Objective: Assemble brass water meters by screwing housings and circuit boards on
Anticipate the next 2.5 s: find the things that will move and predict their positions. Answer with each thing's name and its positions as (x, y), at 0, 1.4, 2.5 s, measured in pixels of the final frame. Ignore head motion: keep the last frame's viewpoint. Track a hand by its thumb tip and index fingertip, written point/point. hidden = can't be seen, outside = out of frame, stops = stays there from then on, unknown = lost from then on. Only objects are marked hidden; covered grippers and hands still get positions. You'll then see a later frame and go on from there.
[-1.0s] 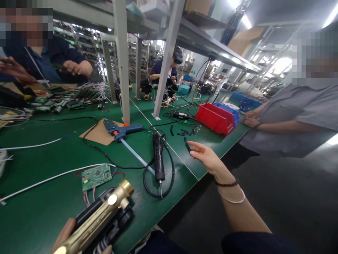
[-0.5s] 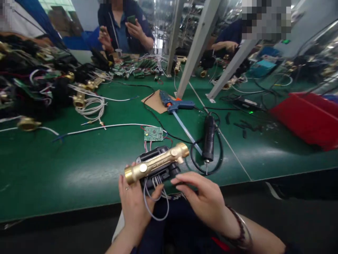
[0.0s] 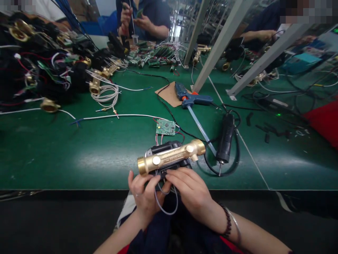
right hand: (175, 182)/(165, 178) (286, 168)/(286, 172) (171, 175)/(172, 178)

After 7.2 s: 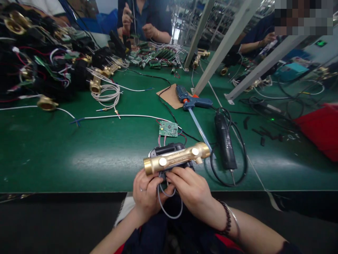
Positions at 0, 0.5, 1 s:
black electric screwdriver: (224, 141) (225, 141) (256, 191)
right hand: (174, 181)/(164, 178) (219, 134)/(224, 129) outside/(330, 163)

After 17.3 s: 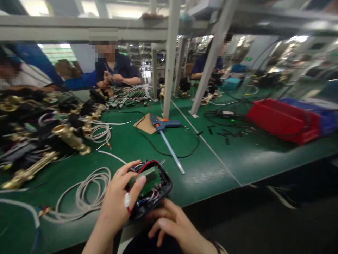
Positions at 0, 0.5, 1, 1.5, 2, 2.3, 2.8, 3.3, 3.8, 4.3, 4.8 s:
brass water meter with black housing: (149, 189) (148, 185) (145, 187) (151, 194) (144, 192) (146, 208) (154, 209) (152, 213) stops
green circuit board with display: (148, 180) (144, 178) (140, 177) (153, 178) (141, 174) (147, 180) (149, 180) (154, 174) (156, 177) (153, 182) (150, 183)
white cable with blue wire ends: hidden hidden hidden hidden hidden hidden hidden (138, 207) outside (71, 211) hidden
left hand: (141, 180)/(142, 181) (139, 176)/(141, 183) (136, 165)/(138, 170) (157, 229)/(151, 182) (145, 200)/(139, 182) (112, 189)/(112, 180) (143, 202)/(138, 209) (133, 187)/(135, 205) (117, 214)/(131, 203) (77, 195)/(85, 215) unknown
right hand: (158, 225)/(147, 202) (168, 186)/(161, 174) (164, 195)/(161, 194) (167, 198)/(163, 197) (161, 189)/(160, 183) (158, 176)/(158, 173) (157, 177)/(162, 177) (163, 176)/(172, 179) (162, 180)/(175, 187) (158, 187)/(172, 196) (156, 189)/(171, 197)

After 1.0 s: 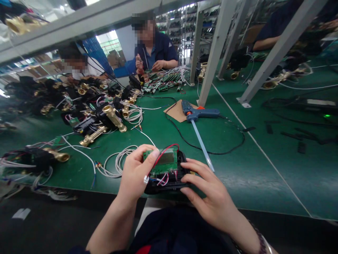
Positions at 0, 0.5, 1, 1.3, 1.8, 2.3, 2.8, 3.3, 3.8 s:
brass water meter with black housing: (165, 173) (171, 180) (165, 176) (165, 191) (172, 196) (169, 200) stops
green circuit board with display: (163, 161) (176, 165) (165, 158) (169, 165) (172, 166) (177, 162) (179, 165) (175, 169) (172, 170)
white cable with blue wire ends: hidden hidden hidden hidden hidden (157, 187) (126, 214) (106, 172) hidden
left hand: (160, 149)/(161, 154) (173, 211)/(173, 168) (166, 182)/(162, 164) (138, 164)/(138, 157) (163, 184)/(158, 187) (154, 168)/(155, 184) (137, 188)/(151, 182) (109, 161)/(116, 177) unknown
right hand: (186, 185)/(182, 182) (188, 189)/(184, 186) (183, 178)/(183, 173) (181, 165)/(182, 162) (181, 166)/(186, 167) (187, 166)/(197, 173) (185, 170)/(200, 183) (179, 176)/(195, 190) (177, 177)/(192, 190)

